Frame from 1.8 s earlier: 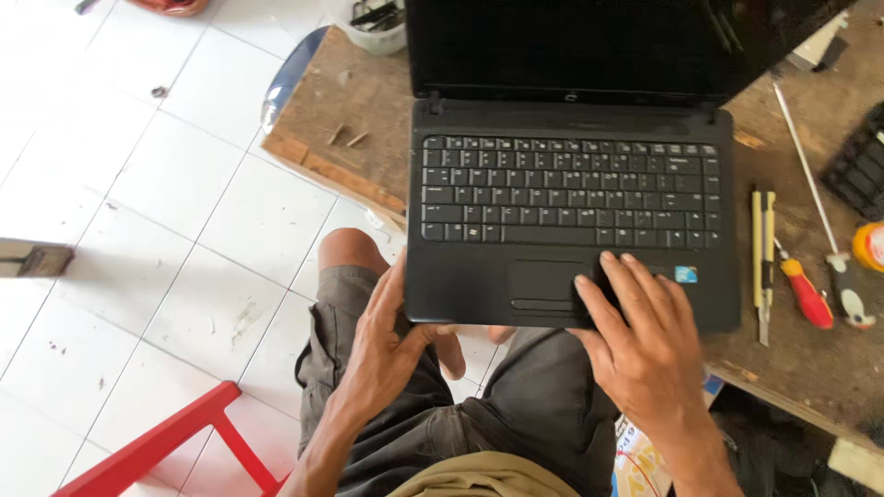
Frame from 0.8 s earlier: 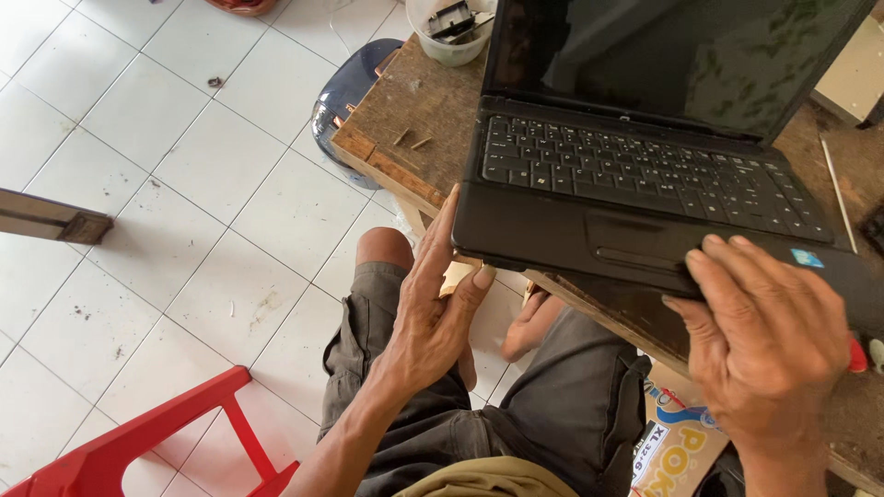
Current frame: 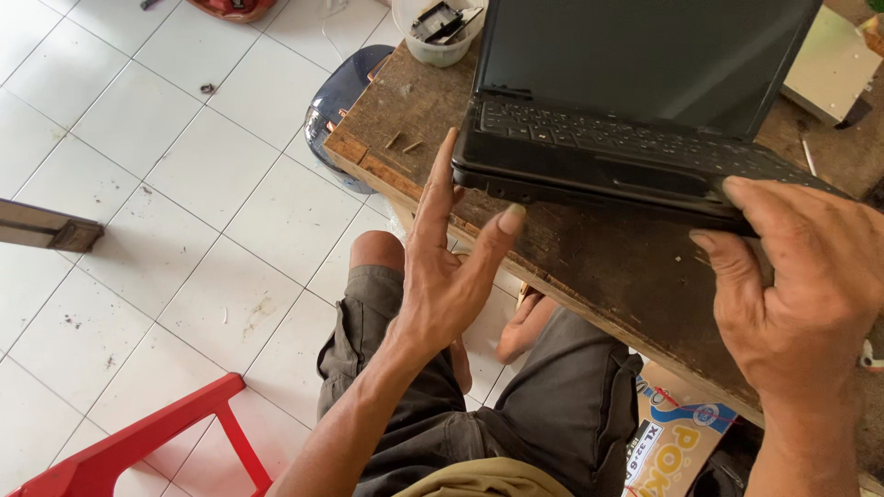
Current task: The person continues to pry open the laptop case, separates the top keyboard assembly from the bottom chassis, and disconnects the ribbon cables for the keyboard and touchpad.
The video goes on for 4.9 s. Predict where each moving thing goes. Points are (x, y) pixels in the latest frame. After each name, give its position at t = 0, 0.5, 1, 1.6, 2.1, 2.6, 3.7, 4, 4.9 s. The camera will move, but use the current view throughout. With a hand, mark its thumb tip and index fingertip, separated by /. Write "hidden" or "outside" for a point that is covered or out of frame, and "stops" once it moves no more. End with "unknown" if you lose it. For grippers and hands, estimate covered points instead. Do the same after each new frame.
black laptop: (628, 127) (630, 136) (620, 139) (627, 137) (632, 136) (627, 130) (661, 132) (672, 129) (687, 134)
left hand: (510, 219)/(452, 137) (487, 224)/(453, 167) (487, 227)/(453, 198) (485, 204)/(466, 175) (481, 203)/(461, 162) (482, 176)/(463, 141) (478, 180)/(455, 144) (477, 183)/(462, 148) (463, 181)/(464, 157)
right hand: (701, 233)/(729, 196) (689, 244)/(704, 229) (635, 255)/(655, 237) (642, 225)/(670, 218) (650, 215)/(674, 208) (699, 215)/(714, 196) (859, 253)/outside (855, 258)/outside outside

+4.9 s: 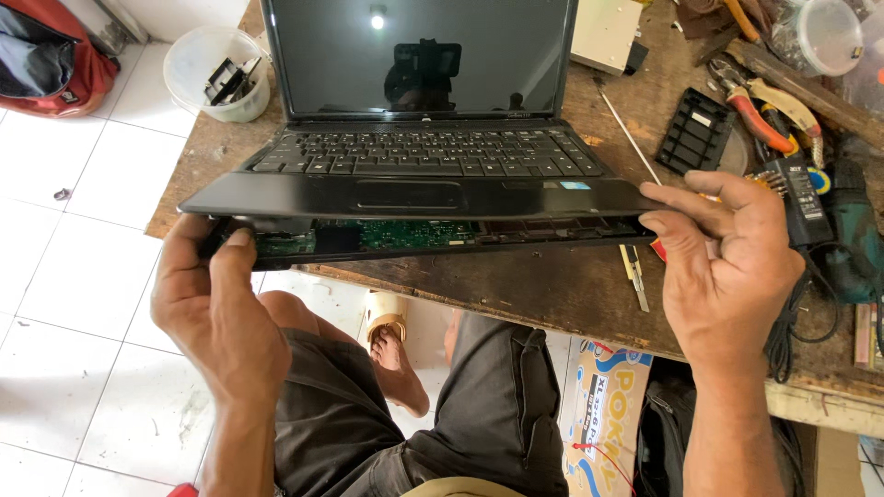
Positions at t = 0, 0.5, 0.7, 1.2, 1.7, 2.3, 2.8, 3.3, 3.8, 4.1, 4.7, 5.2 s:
black laptop: (421, 138) (422, 137) (417, 136) (412, 139) (407, 135) (400, 108) (385, 94) (383, 95) (393, 98) (387, 99) (392, 48) (390, 48)
left hand: (235, 243)/(233, 217) (236, 239)/(235, 211) (238, 242)/(238, 221) (230, 224)/(228, 196) (227, 216)/(226, 191) (179, 100)/(202, 125) (164, 80)/(190, 108) (165, 81)/(193, 107) (174, 79)/(197, 116) (171, 81)/(194, 115) (160, 4)/(182, 58) (160, 4)/(184, 56)
right hand: (657, 208)/(698, 190) (663, 207)/(717, 191) (661, 213)/(715, 194) (670, 201)/(669, 188) (666, 198)/(669, 181) (498, 196)/(504, 190) (446, 141)/(449, 148) (439, 152)/(445, 156) (436, 151)/(440, 154) (432, 140)/(427, 141) (427, 148)/(418, 117) (437, 130)/(417, 101)

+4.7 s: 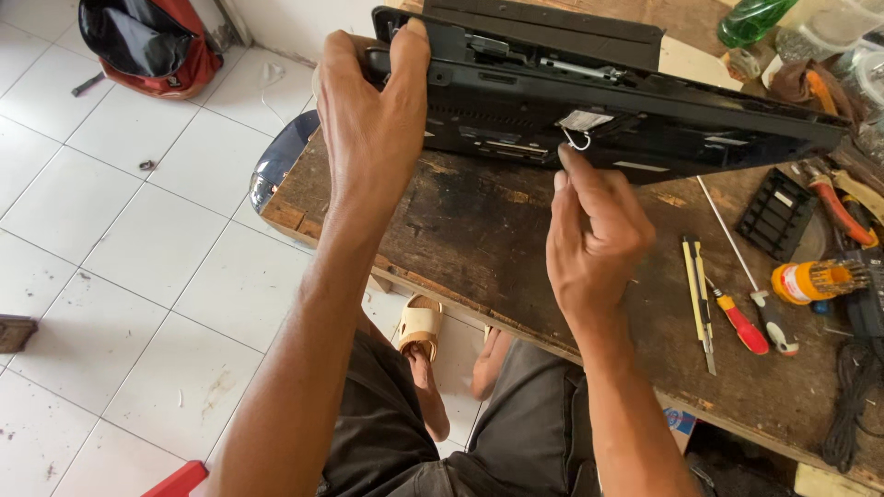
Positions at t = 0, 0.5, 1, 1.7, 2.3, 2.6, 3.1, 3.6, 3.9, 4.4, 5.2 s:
right hand: (564, 182)/(566, 155) (572, 168)/(565, 141) (564, 153)/(565, 141) (576, 192)/(567, 170) (574, 191)/(579, 143) (596, 181)/(575, 147) (577, 216)/(561, 188) (568, 208)/(572, 163) (579, 207)/(606, 155) (622, 191)/(638, 167) (602, 167)/(620, 139)

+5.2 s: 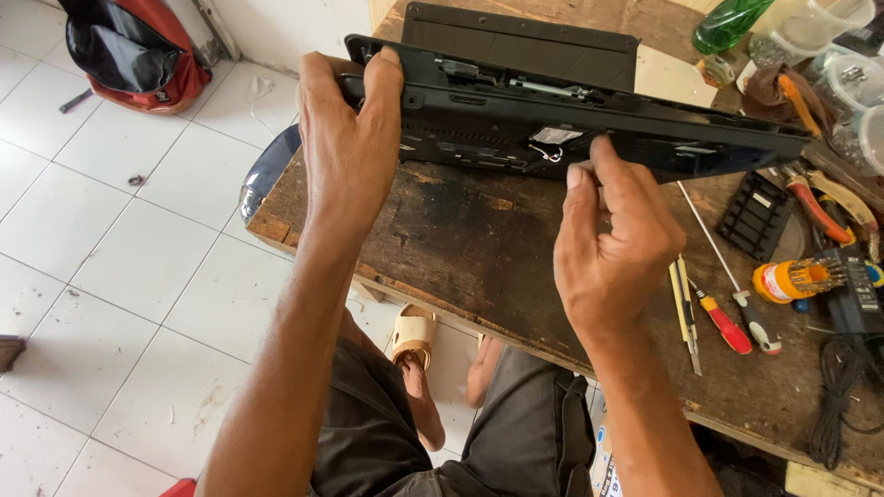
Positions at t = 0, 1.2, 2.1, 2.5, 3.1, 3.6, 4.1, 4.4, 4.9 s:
black laptop: (546, 108) (517, 162) (518, 173) (526, 174) (530, 174) (533, 175) (544, 173) (550, 174) (576, 177)
left hand: (381, 64)/(369, 95) (384, 234)/(364, 206) (380, 245)/(356, 215) (384, 239)/(358, 210) (385, 235)/(364, 208) (381, 242)/(358, 213) (369, 233)/(350, 203) (345, 224)/(327, 201) (352, 211)/(337, 188)
right hand: (580, 173)/(597, 146) (589, 247)/(622, 256) (684, 288)/(737, 270) (696, 264)/(781, 263) (749, 281)/(797, 274) (748, 276)/(811, 283) (730, 285)/(795, 298) (700, 305)/(771, 309) (743, 318)/(774, 307)

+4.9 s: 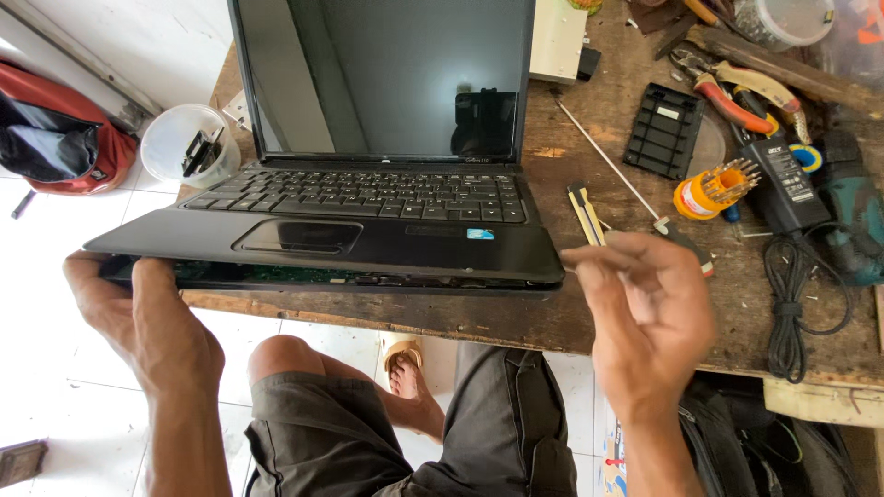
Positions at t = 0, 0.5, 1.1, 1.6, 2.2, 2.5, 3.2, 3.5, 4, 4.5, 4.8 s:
black laptop: (366, 173) (371, 181) (366, 182) (372, 131) (351, 104) (357, 100) (352, 141) (333, 160) (324, 183) (317, 189) (315, 185)
left hand: (157, 276)/(130, 258) (175, 302)/(135, 283) (155, 289)/(123, 283) (105, 152)/(95, 142) (79, 47)/(80, 52) (88, 78)/(86, 85) (42, 126)/outside (56, 164)/(24, 139) (45, 211)/(18, 200) outside (465, 332)/(432, 317)
right hand: (586, 272)/(615, 252) (557, 307)/(541, 268) (551, 330)/(534, 272) (536, 258)/(558, 190) (549, 209)/(546, 114) (546, 187)/(549, 150) (524, 224)/(516, 205) (518, 256)/(505, 235) (505, 300)/(503, 257) (498, 307)/(495, 265) (498, 289)/(487, 255)

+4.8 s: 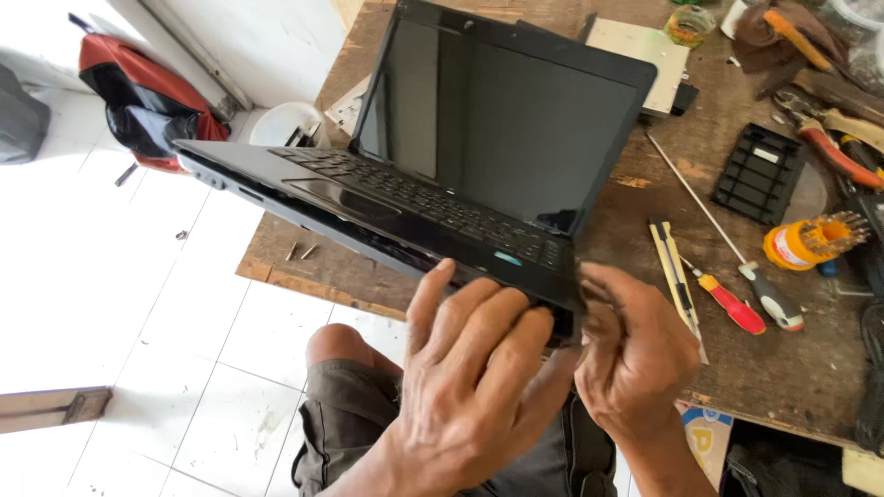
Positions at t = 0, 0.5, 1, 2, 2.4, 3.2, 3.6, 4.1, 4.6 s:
black laptop: (442, 193) (498, 195) (490, 190) (486, 189) (488, 192) (488, 186) (500, 181) (492, 182) (486, 181)
left hand: (575, 346)/(545, 328) (583, 326)/(548, 309) (573, 308)/(544, 314) (582, 305)/(559, 309) (571, 316)/(557, 319) (561, 317)/(542, 319) (573, 299)/(553, 303) (580, 303)/(558, 293) (574, 296)/(561, 291)
right hand: (600, 311)/(584, 276) (609, 275)/(615, 265) (585, 258)/(591, 254) (591, 261)/(585, 254) (588, 267)/(586, 259) (581, 259)/(588, 244) (594, 242)/(593, 235) (603, 250)/(579, 235) (599, 249)/(579, 227)

